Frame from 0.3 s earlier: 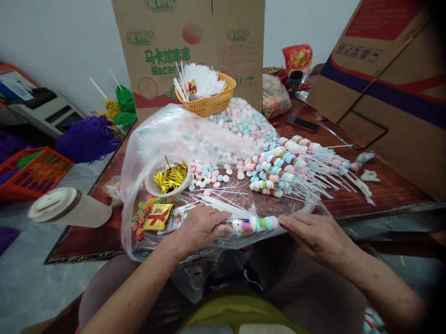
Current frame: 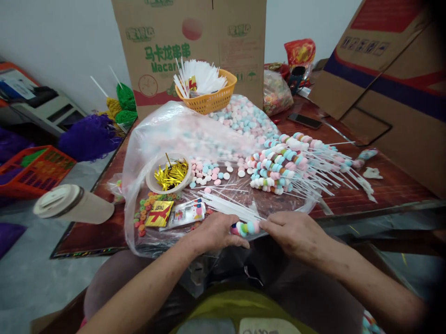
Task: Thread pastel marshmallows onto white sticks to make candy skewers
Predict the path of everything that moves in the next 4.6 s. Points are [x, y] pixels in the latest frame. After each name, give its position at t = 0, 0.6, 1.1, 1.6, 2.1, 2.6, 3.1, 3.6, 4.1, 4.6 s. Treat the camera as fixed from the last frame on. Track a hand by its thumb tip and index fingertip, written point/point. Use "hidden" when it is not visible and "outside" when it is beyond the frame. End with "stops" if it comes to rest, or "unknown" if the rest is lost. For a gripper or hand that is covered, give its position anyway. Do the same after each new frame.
pastel marshmallow skewer: [245, 228] [241, 225] [238, 221] [240, 223] [233, 236] [217, 261] [177, 271] [137, 260] [100, 248] [112, 244]
clear printed candy sleeve: [237, 228] [231, 224] [233, 220] [241, 223] [234, 236] [221, 256] [187, 268] [152, 255] [119, 242] [127, 238]
left hand: [250, 249]/[237, 233] [224, 225]/[221, 221] [234, 232]/[226, 223] [245, 250]/[241, 221] [251, 244]/[245, 242] [234, 238]/[238, 252] unknown
right hand: [271, 229]/[262, 230] [271, 231]/[263, 232] [271, 219]/[264, 220] [256, 224]/[257, 228] [242, 217]/[228, 202] [227, 227]/[230, 235] [210, 248]/[197, 244] [160, 233]/[160, 237] [165, 180]/[169, 177] [161, 176]/[165, 174]

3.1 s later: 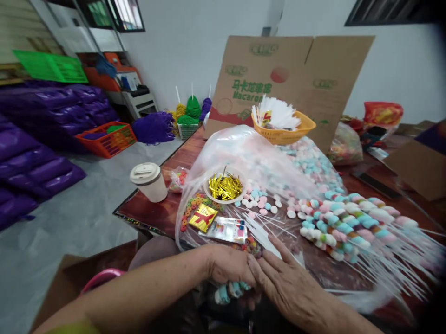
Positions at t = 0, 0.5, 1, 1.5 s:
pastel marshmallow skewer: [232, 290] [202, 259] [178, 233] [186, 232]
clear printed candy sleeve: [232, 290] [203, 256] [180, 229] [186, 229]
right hand: [261, 282]/[247, 269] [217, 240]/[217, 244] [218, 188]/[220, 186] [217, 184]/[219, 182]

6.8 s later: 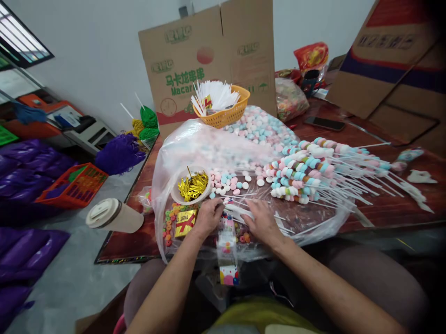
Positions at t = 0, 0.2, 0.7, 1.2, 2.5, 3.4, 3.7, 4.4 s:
pastel marshmallow skewer: hidden hidden hidden hidden [291, 196] [274, 204] [273, 215] [277, 236]
clear printed candy sleeve: hidden hidden [219, 214] [206, 210] [256, 235] [240, 221] [240, 225] [256, 239]
stack of clear printed sleeves: [227, 252] [225, 252] [214, 252] [207, 213] stops
left hand: [224, 207]/[225, 207] [222, 205]/[224, 202] [212, 209]/[213, 208] [209, 220]/[208, 213] [245, 244]/[249, 250] [225, 230]/[232, 222] [227, 229]/[233, 227] [241, 234]/[245, 236]
right hand: [242, 216]/[241, 207] [229, 253]/[229, 248] [219, 248]/[218, 245] [222, 225]/[219, 216] [289, 213]/[294, 226] [327, 212]/[316, 209] [330, 219]/[318, 216] [326, 232]/[317, 234]

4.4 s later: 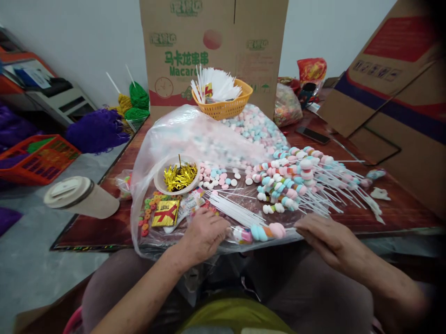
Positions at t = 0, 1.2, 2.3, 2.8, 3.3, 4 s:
pastel marshmallow skewer: [261, 233] [246, 239] [246, 239] [246, 232] [247, 235] [254, 234]
clear printed candy sleeve: [239, 235] [229, 238] [226, 236] [228, 229] [235, 233] [246, 237]
left hand: [226, 228]/[228, 231] [240, 258]/[235, 241] [229, 252]/[227, 244] [236, 238]/[226, 232] [247, 260]/[245, 236] [257, 265]/[265, 232]
right hand: [305, 233]/[297, 233] [288, 243]/[282, 249] [292, 240]/[290, 253] [292, 237]/[287, 246] [290, 233]/[284, 242] [286, 228]/[279, 232]

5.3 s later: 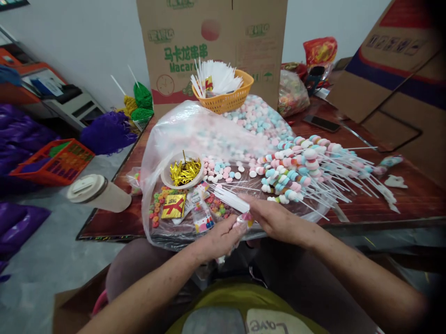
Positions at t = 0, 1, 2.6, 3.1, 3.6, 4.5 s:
pastel marshmallow skewer: [237, 229] [204, 264] [173, 229] [161, 228] [169, 226] [216, 239]
clear printed candy sleeve: [240, 225] [204, 264] [172, 226] [161, 225] [169, 224] [216, 237]
gold twist tie: hidden hidden hidden hidden [182, 162] [220, 216]
left hand: [246, 223]/[245, 231] [228, 244]/[222, 253] [172, 201]/[175, 205] [158, 207]/[165, 211] [168, 203]/[174, 207] [222, 221]/[227, 218]
right hand: [256, 212]/[240, 194] [233, 236]/[219, 233] [204, 175]/[206, 179] [176, 179]/[179, 175] [185, 170]/[186, 174] [225, 213]/[221, 187]

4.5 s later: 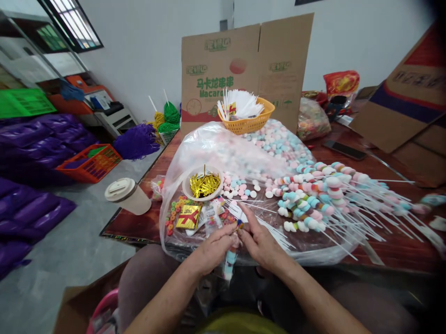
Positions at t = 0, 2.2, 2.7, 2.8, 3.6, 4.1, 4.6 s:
pastel marshmallow skewer: [231, 257] [258, 223] hidden hidden hidden hidden hidden
clear printed candy sleeve: [231, 255] [257, 225] hidden hidden hidden hidden hidden
stack of clear printed sleeves: [213, 219] [213, 219] [215, 233] [216, 235] [222, 210] stops
left hand: [239, 239]/[243, 237] [241, 243]/[253, 245] [208, 229]/[215, 224] [208, 230]/[222, 220] [222, 215]/[221, 211] [215, 212]/[218, 210] [221, 216]/[219, 210]
right hand: [241, 231]/[239, 204] [242, 245]/[250, 256] unknown

